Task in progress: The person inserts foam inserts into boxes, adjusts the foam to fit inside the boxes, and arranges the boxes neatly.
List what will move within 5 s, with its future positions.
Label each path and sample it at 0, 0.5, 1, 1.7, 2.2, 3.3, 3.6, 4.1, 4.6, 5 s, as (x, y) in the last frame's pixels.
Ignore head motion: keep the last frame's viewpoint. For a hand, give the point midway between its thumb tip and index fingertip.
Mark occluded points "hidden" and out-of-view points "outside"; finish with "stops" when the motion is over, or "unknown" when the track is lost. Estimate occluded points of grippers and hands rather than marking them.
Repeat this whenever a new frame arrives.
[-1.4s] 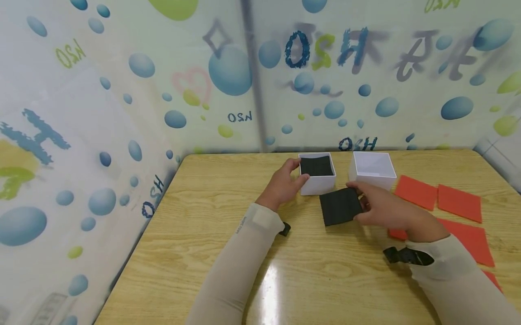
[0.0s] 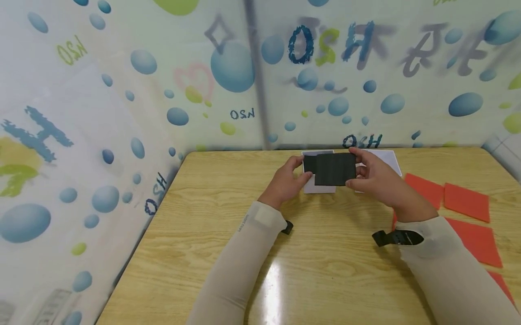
black foam sheet: (335, 170) (328, 159) (324, 159) (321, 160) stops
right hand: (343, 163) (333, 153) (330, 154) (328, 156) (325, 159) (326, 157) (319, 165) (314, 173) stops

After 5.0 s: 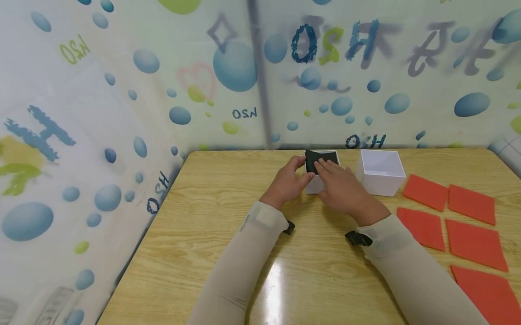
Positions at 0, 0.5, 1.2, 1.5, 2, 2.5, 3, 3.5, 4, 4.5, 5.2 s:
right hand: (315, 176) (315, 178) (315, 178) (315, 179) (315, 179) (315, 178) (315, 176) (318, 170) (320, 160) (350, 147) (380, 141)

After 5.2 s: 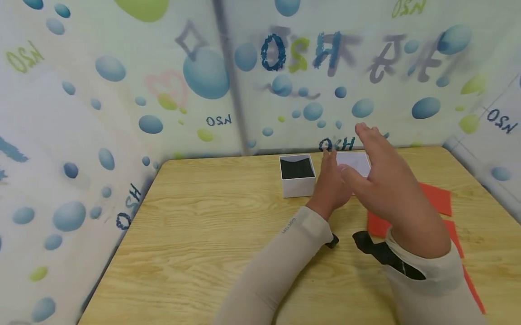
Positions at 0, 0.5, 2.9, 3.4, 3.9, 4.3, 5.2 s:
red foam sheet: (473, 291) (473, 291) hidden (448, 282) (444, 277) (440, 273) (426, 244)
right hand: (345, 145) (370, 152) unknown

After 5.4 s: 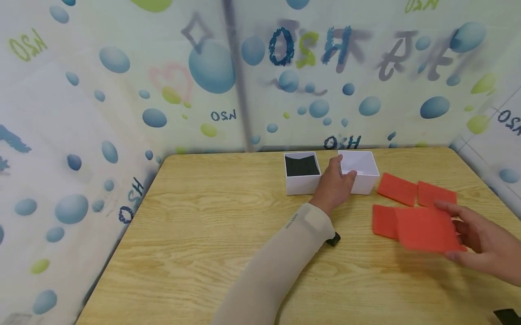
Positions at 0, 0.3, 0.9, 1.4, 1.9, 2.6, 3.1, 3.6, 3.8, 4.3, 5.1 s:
red foam sheet: (428, 230) (421, 215) (402, 194) (382, 170) (368, 160) (358, 159) (357, 159) (357, 159) (356, 161) (352, 163) (346, 166)
right hand: (430, 224) (422, 210) (404, 189) (385, 167) (372, 157) (361, 157) (361, 158) (360, 159) (361, 157) (351, 169) (342, 172)

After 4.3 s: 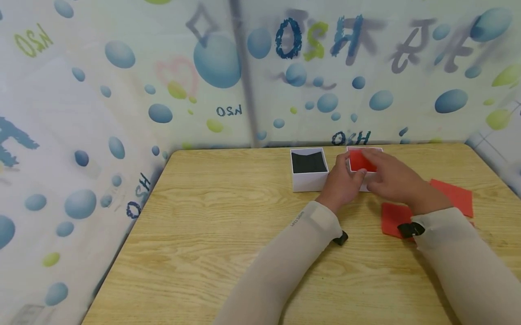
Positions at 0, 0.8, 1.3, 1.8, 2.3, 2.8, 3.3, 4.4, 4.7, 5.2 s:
red foam sheet: (395, 219) (395, 219) (395, 219) (395, 219) (395, 219) (395, 219) (404, 223) (406, 206) (404, 196) (391, 168)
right hand: (361, 166) (350, 169) (355, 165) (386, 171) (414, 201) (416, 228) (413, 230) (414, 208) (413, 194) (403, 169)

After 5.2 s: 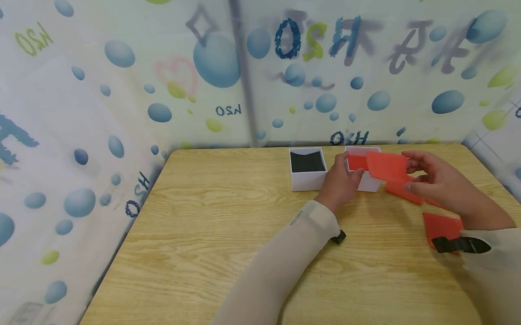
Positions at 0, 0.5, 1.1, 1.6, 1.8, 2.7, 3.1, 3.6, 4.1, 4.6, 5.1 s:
red foam sheet: (388, 167) (376, 156) (368, 158) (369, 158) (368, 158) stops
right hand: (400, 168) (388, 157) (381, 155) (379, 155) (378, 155) (376, 154) (373, 157) (365, 164) (363, 179) stops

